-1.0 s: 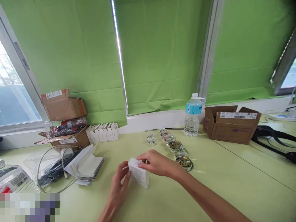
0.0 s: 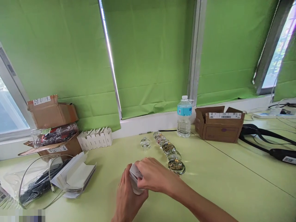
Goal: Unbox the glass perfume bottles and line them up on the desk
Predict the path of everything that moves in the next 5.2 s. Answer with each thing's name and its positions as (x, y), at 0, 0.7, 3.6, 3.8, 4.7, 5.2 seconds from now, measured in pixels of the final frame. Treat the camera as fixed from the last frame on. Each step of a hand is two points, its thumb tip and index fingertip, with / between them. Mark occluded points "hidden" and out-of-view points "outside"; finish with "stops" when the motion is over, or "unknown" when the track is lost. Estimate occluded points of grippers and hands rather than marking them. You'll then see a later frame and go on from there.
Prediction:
white perfume carton with red picture: (136, 179) (134, 176) (129, 174) (131, 175) stops
left hand: (142, 187)/(132, 166) (136, 179)/(126, 164) (129, 184)/(127, 174) (128, 182)/(128, 177) (124, 185)/(128, 171) (124, 186)/(129, 172)
right hand: (145, 180)/(145, 179) (141, 160)/(140, 163) (135, 166)/(136, 173) (133, 170)/(137, 176) (135, 175)/(134, 178) (134, 175)/(135, 178)

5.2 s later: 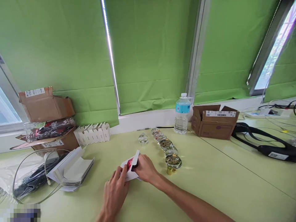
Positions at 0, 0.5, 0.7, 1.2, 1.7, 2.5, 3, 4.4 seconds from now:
white perfume carton with red picture: (130, 168) (131, 167) (131, 167) (130, 165) (128, 163) (119, 163) (111, 165) (110, 164)
round glass perfume bottle: hidden hidden hidden hidden (139, 156) (138, 156) (143, 172) (137, 169)
gold perfume cap: hidden hidden hidden hidden (142, 151) (147, 147) (145, 161) (148, 167)
left hand: (122, 180)/(127, 166) (123, 178)/(127, 165) (123, 178)/(127, 165) (122, 175)/(125, 163) (120, 173)/(122, 162) (120, 170)/(123, 159) (133, 176)/(131, 160) (134, 173)/(133, 165)
right hand: (132, 169)/(133, 172) (133, 168)/(133, 171) (134, 167)/(134, 171) (135, 164)/(137, 168) (143, 157)/(145, 163) (146, 153)/(149, 159) (149, 168)/(151, 169) (153, 168)/(148, 166)

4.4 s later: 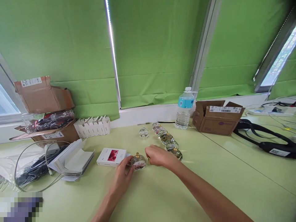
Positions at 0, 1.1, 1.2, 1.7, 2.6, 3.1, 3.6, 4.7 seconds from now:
round glass perfume bottle: (138, 162) (136, 163) (134, 163) (137, 161) (138, 161) (138, 161) (138, 162) (140, 155)
right hand: (154, 161)/(149, 159) (145, 162)/(143, 165) (144, 170)/(144, 172) (143, 178)/(139, 180) (141, 179)/(139, 182) (142, 179)/(138, 181) (144, 179)/(139, 183) (144, 155)/(144, 155)

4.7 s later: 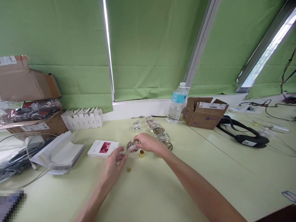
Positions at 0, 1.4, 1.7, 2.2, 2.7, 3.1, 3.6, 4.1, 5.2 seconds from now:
white perfume carton with red picture: (103, 149) (103, 149) (103, 149) (103, 149) (108, 150) (114, 150) (116, 148) (127, 157) (132, 169)
round glass perfume bottle: (133, 147) (140, 131) stops
gold perfume cap: (142, 154) (138, 138) stops
small gold ring piece: (129, 170) (129, 170) (129, 170) (136, 152) (142, 139) stops
white folded cardboard insert: hidden hidden hidden hidden hidden hidden hidden (128, 141) (141, 137)
left hand: (128, 155)/(126, 149) (127, 157)/(129, 156) (125, 154)/(126, 153) (122, 152)/(122, 151) (100, 151)/(103, 142) (108, 159)/(112, 146) (110, 156)/(112, 145) (124, 155)/(125, 153) (130, 162)/(124, 144)
right hand: (138, 147)/(138, 147) (143, 140)/(139, 137) (133, 155)/(134, 154) (145, 147)/(142, 148) (144, 145)/(142, 147) (131, 162)/(124, 155) (130, 158)/(123, 149) (137, 142)/(134, 140) (151, 128)/(150, 134)

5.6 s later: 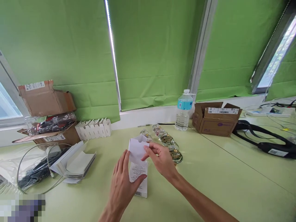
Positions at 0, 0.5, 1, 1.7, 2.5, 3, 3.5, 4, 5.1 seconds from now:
white perfume carton with red picture: (139, 180) (135, 182) (135, 182) (135, 182) (135, 182) (135, 182) (137, 179) (134, 161) (112, 126)
white folded cardboard insert: (139, 150) (130, 160) (125, 152) (94, 148) (72, 153) (76, 160) (75, 162) stops
left hand: (141, 174)/(129, 152) (122, 159)/(124, 159) (118, 156)/(102, 146) (93, 153)/(90, 143) (67, 159)/(72, 150) (69, 160)/(73, 154) (97, 161)/(98, 156) (131, 172)/(129, 167) (109, 133)/(111, 133)
right hand: (145, 147)/(144, 153) (140, 154)/(138, 154) (139, 159)/(137, 151) (137, 161)/(135, 154) (136, 163)/(133, 163) (136, 165)/(132, 164) (143, 162)/(142, 155) (142, 156)/(140, 156) (139, 167)/(135, 169)

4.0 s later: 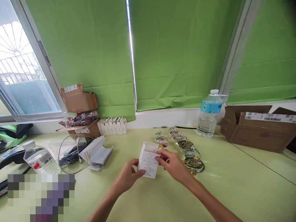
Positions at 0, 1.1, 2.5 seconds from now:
white perfume carton with red picture: (148, 161) (128, 125) (126, 128)
left hand: (145, 171)/(143, 166) (126, 131)/(127, 131) (124, 140)/(123, 138)
right hand: (157, 157)/(155, 157) (153, 167)/(149, 169) (155, 171)/(149, 165)

